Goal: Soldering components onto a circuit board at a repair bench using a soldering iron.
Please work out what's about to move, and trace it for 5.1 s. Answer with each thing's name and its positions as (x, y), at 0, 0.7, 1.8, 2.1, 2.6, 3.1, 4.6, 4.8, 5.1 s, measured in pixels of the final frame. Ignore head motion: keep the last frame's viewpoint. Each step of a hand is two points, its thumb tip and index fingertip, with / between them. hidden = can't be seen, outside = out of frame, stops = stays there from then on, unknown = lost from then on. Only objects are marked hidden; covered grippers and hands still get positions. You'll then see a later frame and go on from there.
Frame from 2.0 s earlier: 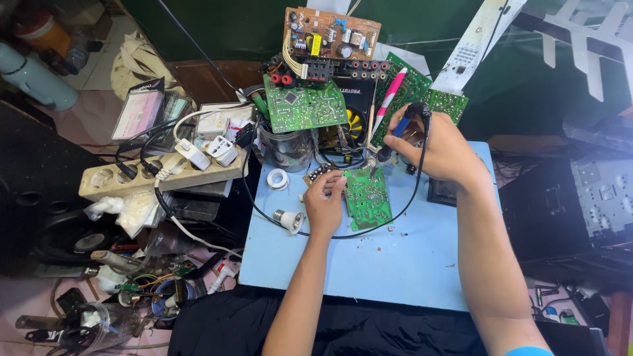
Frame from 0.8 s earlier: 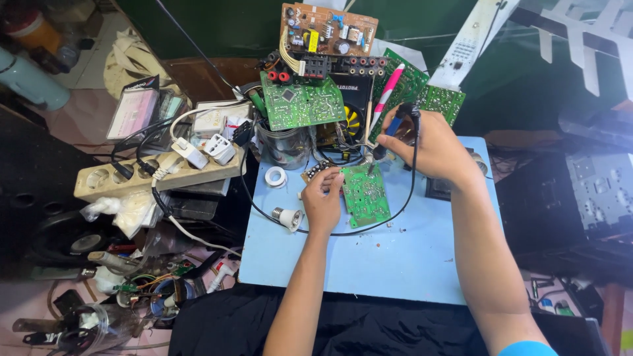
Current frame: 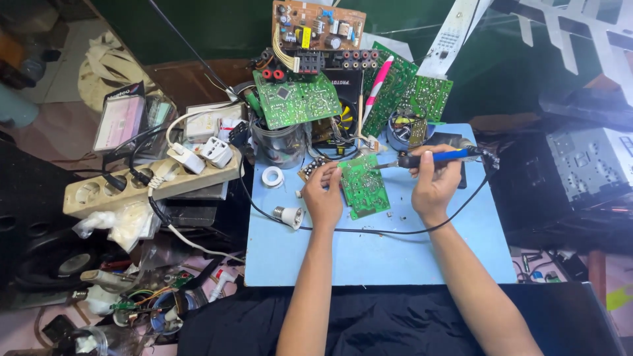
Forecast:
blue-handled soldering iron: (433, 158) (417, 153) (438, 178) (439, 182) (435, 174) (456, 151) (428, 149) stops
left hand: (338, 169)/(337, 165) (338, 170)/(337, 165) (338, 169)/(337, 164) (339, 171)/(337, 165) (338, 170)/(337, 165) (338, 170)/(335, 164) (211, 129)/(200, 120) (181, 138)/(172, 129) (183, 135)/(174, 126)
right hand: (428, 150)/(429, 150) (407, 148)/(411, 149) (423, 168)/(424, 162) (423, 166)/(416, 166) (417, 160)/(416, 155) (447, 146)/(462, 135) (431, 142)/(435, 138) stops

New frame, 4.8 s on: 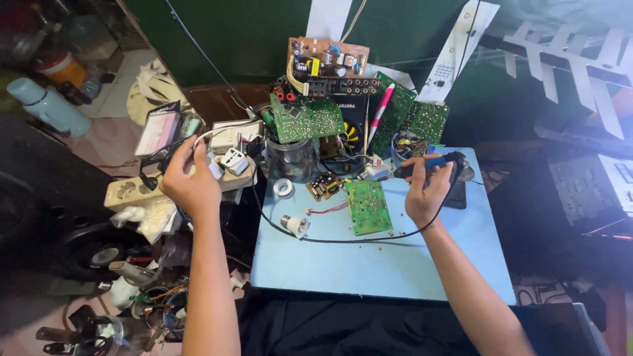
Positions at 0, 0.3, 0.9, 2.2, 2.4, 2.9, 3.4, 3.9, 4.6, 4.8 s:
white plug adapter with white cord: (213, 168) (213, 166) (211, 164) (206, 155) (206, 157) (211, 162) stops
left hand: (203, 146)/(196, 138) (205, 143)/(199, 135) (205, 144)/(197, 136) (215, 158)/(189, 145) (216, 162)/(192, 149) (215, 155)/(197, 153) (202, 149)/(199, 148) (211, 155)/(199, 142) (209, 154)/(197, 154) (209, 154)/(198, 153)

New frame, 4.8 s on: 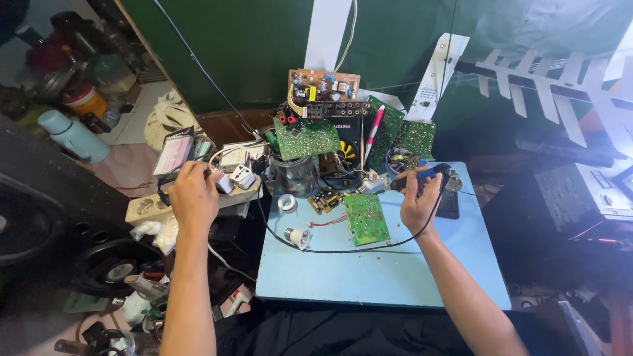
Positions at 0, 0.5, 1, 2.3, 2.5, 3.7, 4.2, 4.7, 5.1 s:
blue-handled soldering iron: (414, 177) (415, 179) (414, 179) (477, 213) (482, 217) (449, 186) stops
left hand: (219, 173)/(209, 172) (218, 171)/(209, 169) (220, 175)/(210, 172) (345, 254)/(355, 250) (341, 264)/(348, 273) (325, 246)/(338, 246) (333, 248)/(339, 249) (333, 255)/(332, 264) (336, 257)/(330, 266)
right hand: (414, 173)/(415, 171) (412, 174)/(413, 171) (411, 175)/(412, 172) (471, 209)/(475, 207) (475, 217)/(479, 211) (477, 212)/(481, 200) (237, 193)/(242, 184) (204, 175)/(213, 174) (208, 174)/(216, 173)

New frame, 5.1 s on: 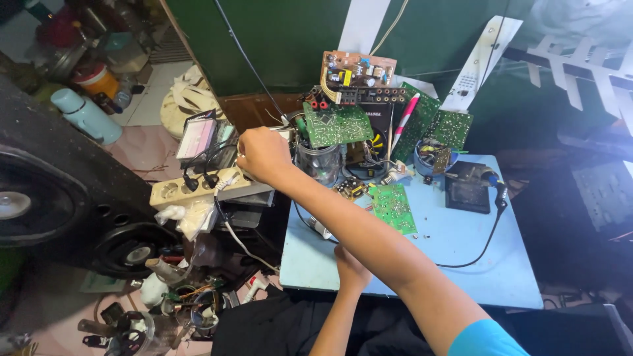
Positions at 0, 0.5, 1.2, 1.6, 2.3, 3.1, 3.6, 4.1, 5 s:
left hand: (366, 246)/(360, 255) (365, 248)/(354, 255) (365, 244)/(354, 254) (367, 243)/(354, 256) (366, 247)/(364, 253) (361, 247)/(362, 255) (358, 247)/(360, 256) (370, 231)/(373, 221) (385, 214)/(383, 221)
right hand: (239, 157)/(246, 157) (235, 155)/(241, 155) (231, 152)/(241, 159) (230, 152)/(240, 158) (235, 155)/(241, 156) (237, 155)/(245, 150) (239, 144)/(260, 147) (443, 203)/(438, 214) (487, 185)/(509, 167)

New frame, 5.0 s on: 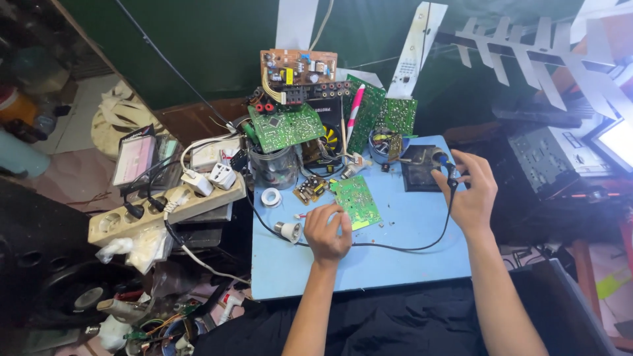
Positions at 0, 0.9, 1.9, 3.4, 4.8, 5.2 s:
blue-handled soldering iron: (442, 160) (444, 168) (445, 191) (398, 168) stops
left hand: (346, 214)/(346, 220) (323, 190)/(314, 177) (325, 191)/(325, 182) stops
right hand: (437, 170)/(454, 151) (441, 166)/(444, 166) (444, 197)/(452, 184) (396, 162)/(398, 162) stops

